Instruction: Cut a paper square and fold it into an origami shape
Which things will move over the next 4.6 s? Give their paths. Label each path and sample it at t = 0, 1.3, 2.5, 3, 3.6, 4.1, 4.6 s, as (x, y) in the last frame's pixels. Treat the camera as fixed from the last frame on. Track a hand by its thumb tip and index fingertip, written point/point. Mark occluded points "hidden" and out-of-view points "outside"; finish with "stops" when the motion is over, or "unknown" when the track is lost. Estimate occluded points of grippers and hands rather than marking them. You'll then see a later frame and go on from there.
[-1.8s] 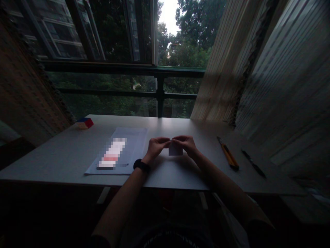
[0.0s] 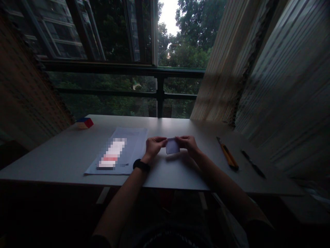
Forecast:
folded white origami paper: (173, 145) (171, 143) (171, 141) (168, 154) (164, 152) (166, 150) (165, 153)
left hand: (169, 141)/(167, 139) (168, 139)/(165, 137) (171, 145)/(168, 146) (171, 143)/(169, 143) (168, 140)/(165, 143) stops
right hand: (176, 137)/(176, 141) (174, 139)/(175, 143) (174, 139)/(175, 142) (170, 148)/(173, 152) (172, 148)/(173, 152) (176, 139)/(174, 141) (171, 146)/(170, 147)

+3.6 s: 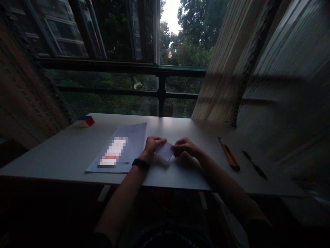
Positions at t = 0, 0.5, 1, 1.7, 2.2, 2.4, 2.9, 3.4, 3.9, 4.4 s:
folded white origami paper: (165, 152) (167, 149) (165, 152) (165, 147) (171, 153) (171, 154) (166, 147) (167, 144) (167, 143) (171, 139)
left hand: (168, 140)/(166, 142) (167, 137)/(166, 139) (168, 140)/(166, 141) (171, 142)/(170, 144) (171, 140)/(170, 146) (171, 143)/(169, 147) (164, 138)/(161, 143) (163, 137)/(159, 141) (162, 137)/(159, 142) (164, 137)/(165, 139)
right hand: (173, 147)/(174, 151) (177, 138)/(175, 141) (172, 145)/(171, 147) (172, 148)/(169, 140) (174, 146)/(172, 142) (174, 147)/(173, 141) (179, 144)/(179, 139) (175, 146)/(172, 137) (176, 144)/(172, 137) (176, 139)/(175, 139)

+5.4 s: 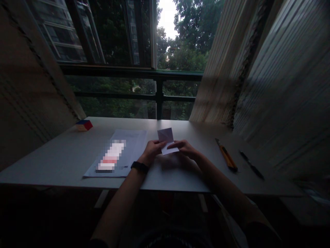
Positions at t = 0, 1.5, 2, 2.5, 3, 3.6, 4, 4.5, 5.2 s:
folded white origami paper: (167, 141) (166, 139) (166, 140) (171, 145) (171, 159) (172, 149) stops
left hand: (167, 143)/(167, 143) (168, 145)/(168, 143) (171, 146)/(169, 143) (162, 137)/(167, 134) (171, 148)/(170, 149) (168, 143)/(168, 143) (168, 143)/(168, 143) (169, 146)/(169, 144) (168, 147)/(167, 145)
right hand: (173, 153)/(168, 148) (174, 140)/(174, 142) (173, 140)/(174, 138) (175, 140)/(173, 142) (170, 146)/(168, 142) (172, 146)/(171, 140) (173, 142)/(170, 140) (172, 148)/(170, 141) (172, 146)/(170, 142)

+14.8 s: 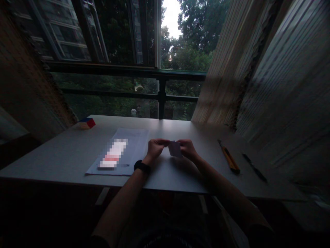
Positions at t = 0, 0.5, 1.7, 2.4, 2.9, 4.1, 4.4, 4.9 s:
folded white origami paper: (175, 149) (176, 148) (172, 147) (172, 146) (171, 148) (172, 161) stops
left hand: (169, 144)/(169, 141) (171, 143)/(170, 141) (169, 142)/(166, 142) (168, 142)/(166, 142) (167, 139)/(167, 143) (174, 152)/(173, 155) (174, 152)/(173, 155) (174, 148)/(171, 154)
right hand: (175, 146)/(174, 149) (174, 147)/(171, 147) (174, 151)/(174, 153) (174, 152)/(174, 154) (174, 148)/(175, 152) (177, 155)/(181, 157) stops

